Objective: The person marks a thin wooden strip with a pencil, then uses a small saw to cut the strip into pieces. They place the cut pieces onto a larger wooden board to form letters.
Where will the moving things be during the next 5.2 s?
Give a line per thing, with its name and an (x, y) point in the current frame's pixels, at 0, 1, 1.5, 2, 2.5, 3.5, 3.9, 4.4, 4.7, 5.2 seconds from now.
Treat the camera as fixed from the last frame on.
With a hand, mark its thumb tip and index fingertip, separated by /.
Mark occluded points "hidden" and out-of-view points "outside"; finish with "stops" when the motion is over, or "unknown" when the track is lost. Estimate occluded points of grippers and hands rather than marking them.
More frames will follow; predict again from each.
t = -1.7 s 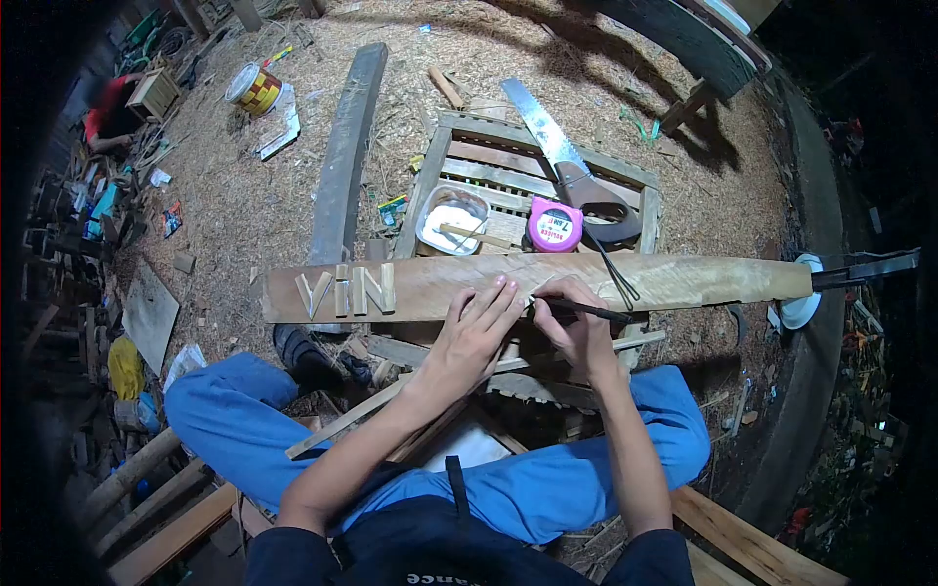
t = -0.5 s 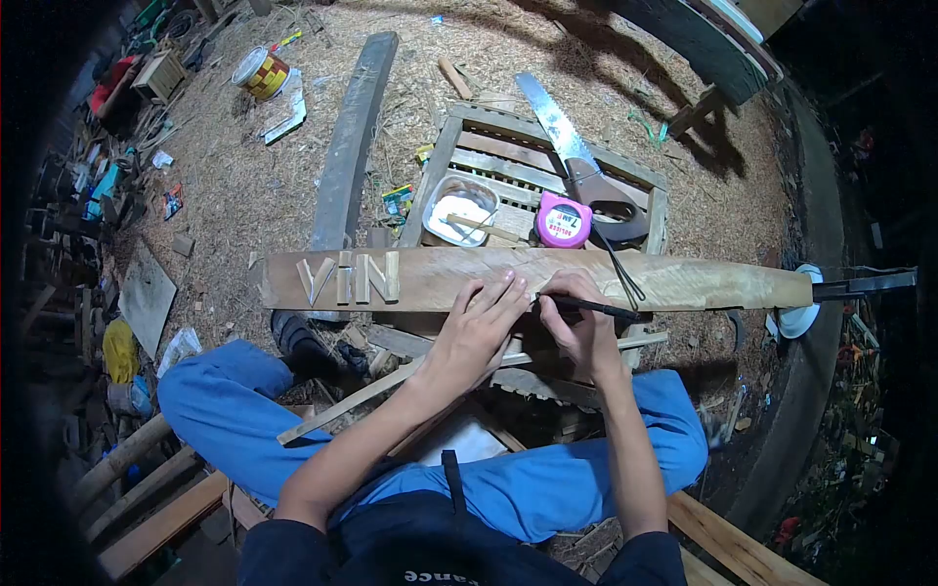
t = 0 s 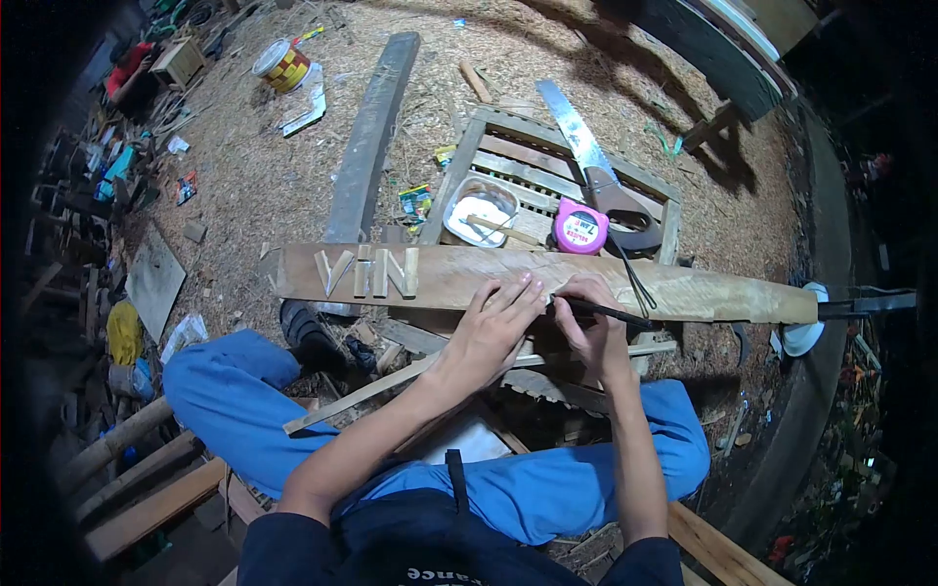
long thin wooden strip: (425, 365) (423, 361) (423, 359) (321, 371) (172, 372) (146, 382) (146, 384) (140, 384) stops
black pencil: (602, 309) (603, 307) (609, 304) (559, 344) (271, 346) (211, 335) stops
right hand: (558, 300)/(564, 291) (559, 299)/(565, 291) (561, 302)/(566, 294) (491, 316)/(492, 306) (240, 328)/(219, 321) (199, 332)/(182, 323) stops

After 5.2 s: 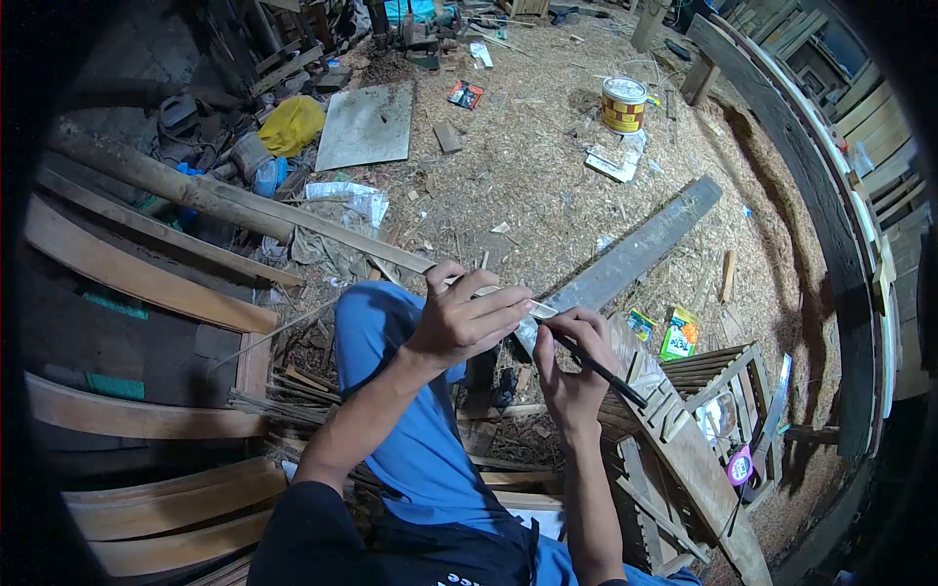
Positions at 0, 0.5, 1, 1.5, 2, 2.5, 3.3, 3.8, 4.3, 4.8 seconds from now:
long thin wooden strip: (381, 249) (381, 248) (380, 249) (381, 251) (385, 251) (393, 252) (401, 257) (412, 258) (410, 261) (430, 262)
black pencil: (594, 363) (597, 365) (596, 363) (600, 364) (606, 368) (608, 369) (617, 381) (614, 387) stops
left hand: (515, 316)/(524, 304) (514, 315)/(526, 306) (515, 315)/(524, 306) (517, 322)/(529, 308) (520, 322)/(532, 309) (526, 325)/(538, 310) (529, 334)/(544, 319) (535, 334)/(548, 320) stops
right hand: (542, 326)/(553, 316) (545, 325)/(557, 316) (546, 323)/(556, 314) (551, 323)/(560, 315) (555, 328)/(564, 320) (562, 326)/(573, 318) (564, 341)/(572, 336) (569, 341)/(578, 336) (571, 342)/(581, 337) (573, 348)/(582, 341)

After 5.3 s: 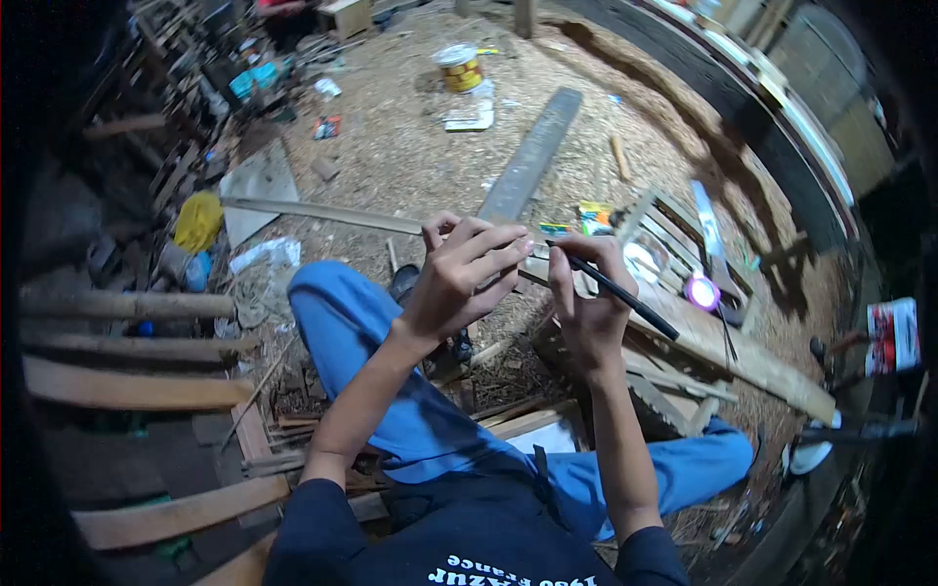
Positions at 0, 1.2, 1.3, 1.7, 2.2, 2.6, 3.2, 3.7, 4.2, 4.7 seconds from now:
long thin wooden strip: (396, 224) (289, 355) (240, 399) (176, 508) (185, 564) (183, 572) (181, 571) stops
black pencil: (616, 290) (581, 380) (506, 389) (300, 442) (240, 482) (243, 495) (252, 497) (250, 494) (263, 496) (266, 491)
left hand: (515, 270)/(530, 243) (461, 372)/(470, 355) (390, 387)/(394, 370) (235, 448)/(227, 440) (202, 498)/(192, 492) (202, 502)/(191, 498) (203, 503)/(193, 498) (202, 500)/(192, 495) (206, 495)/(197, 491) (211, 492)/(202, 489)
right hand: (552, 251)/(560, 242) (509, 355)/(515, 347) (433, 372)/(433, 363) (253, 438)/(243, 432) (210, 483)/(197, 481) (206, 495)/(193, 494) (211, 496)/(199, 495) (209, 494)/(199, 491) (217, 490)/(204, 489) (219, 486)/(207, 484)

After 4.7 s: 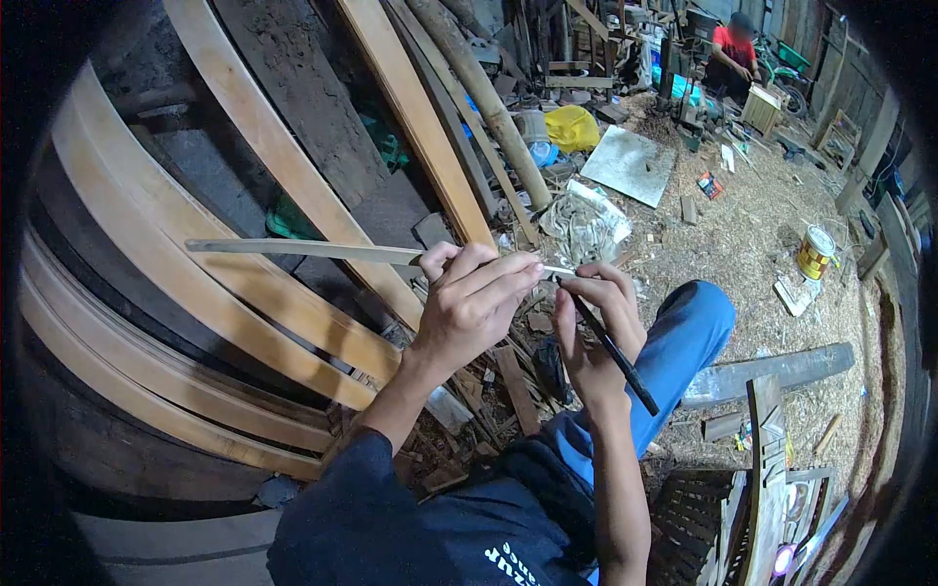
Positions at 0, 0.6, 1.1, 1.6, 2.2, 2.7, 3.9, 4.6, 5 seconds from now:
long thin wooden strip: (387, 255) (413, 258) (434, 254) (438, 255) (476, 250) (480, 251) (775, 328) (813, 431) (811, 459)
black pencil: (610, 346) (638, 360) (645, 368) (651, 368) (675, 379) (674, 377) (761, 483) (760, 573) (746, 583)
left hand: (526, 281)/(536, 271) (547, 288)/(564, 281) (551, 292)/(574, 286) (561, 298)/(585, 294) (581, 305)/(605, 296) (588, 312)/(618, 306) (779, 402)/(805, 401) (793, 499)/(809, 503) (791, 514)/(805, 515)
right hand: (561, 291)/(569, 279) (593, 304)/(605, 294) (601, 311)/(613, 305) (613, 315)/(621, 309) (632, 322)/(643, 318) (640, 324)/(652, 319) (787, 432)/(799, 432) (789, 532)/(801, 530) (785, 549)/(797, 544)

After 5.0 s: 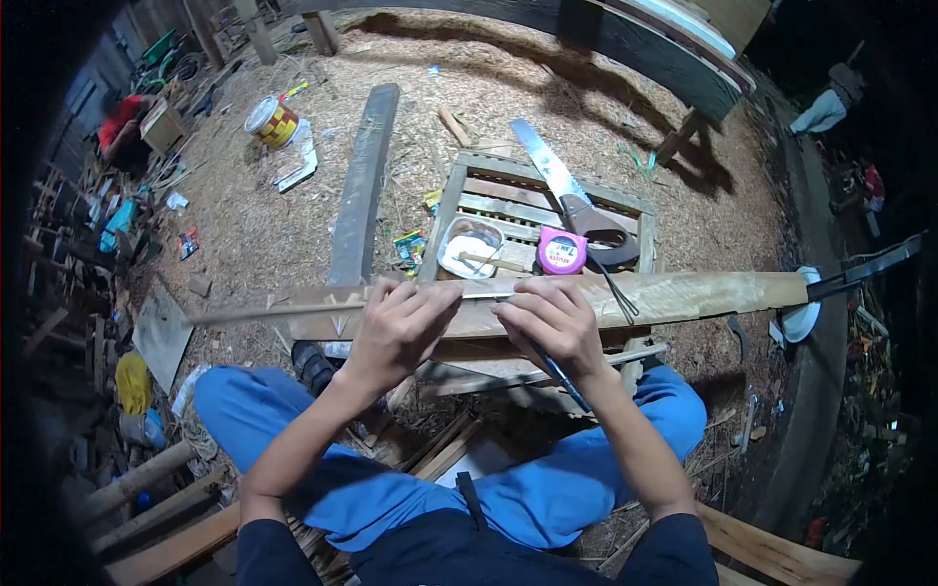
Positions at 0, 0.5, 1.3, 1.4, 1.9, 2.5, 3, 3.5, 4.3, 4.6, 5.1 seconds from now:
long thin wooden strip: (355, 305) (362, 308) (421, 360) (437, 369) (468, 356) (498, 335) (510, 323) (512, 328) (510, 349) (542, 289) (565, 266)
black pencil: (554, 368) (498, 353) (526, 363) (532, 363) (532, 363) (532, 363) (532, 363) (532, 363) hidden hidden hidden
hand saw with brown handle: (570, 196) (570, 196) (570, 196) (570, 196) (570, 196) (572, 200) (569, 201) (573, 204) (683, 252) (722, 300) (679, 320)
left hand: (448, 314)/(458, 286) (432, 307)/(450, 279) (515, 333)/(524, 312) (526, 333)/(533, 312) (540, 303)/(540, 285) (553, 295)/(551, 278) (564, 288)/(564, 270) (567, 295)/(567, 276) (597, 319)/(607, 301) (611, 339)/(641, 325) (626, 313)/(651, 300)
right hand: (509, 319)/(503, 303) (540, 318)/(526, 301) (578, 371)/(554, 353) (578, 372)/(559, 351) (593, 283)/(608, 252) (586, 254)/(593, 237) (594, 261)/(595, 242) (595, 254)/(601, 240) (704, 309)/(699, 309) (728, 360)/(720, 363) (669, 393)/(664, 396)

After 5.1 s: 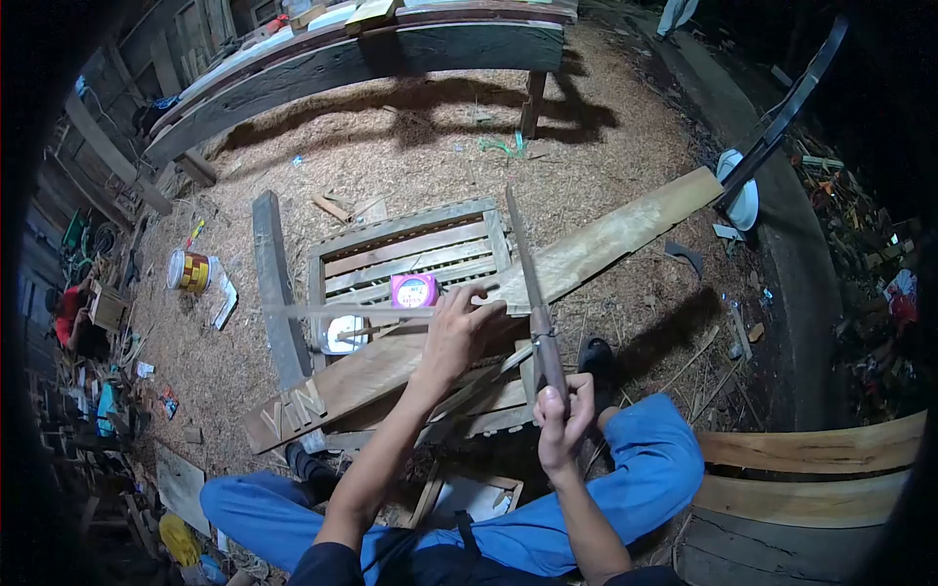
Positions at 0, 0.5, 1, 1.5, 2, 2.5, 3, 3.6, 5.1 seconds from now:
hand saw with brown handle: (536, 305) (527, 307) (519, 316) (511, 306) (512, 310) (516, 325) (514, 327) (513, 317) (513, 309)
left hand: (488, 321)/(504, 299) (490, 318)/(502, 294) (501, 312)/(503, 296) (506, 307)/(504, 297) stops
right hand: (547, 386)/(553, 387) (542, 372)/(551, 380) (528, 380)/(541, 389) (518, 369)/(534, 335) (522, 364)/(536, 337) (528, 385)/(542, 356) stops

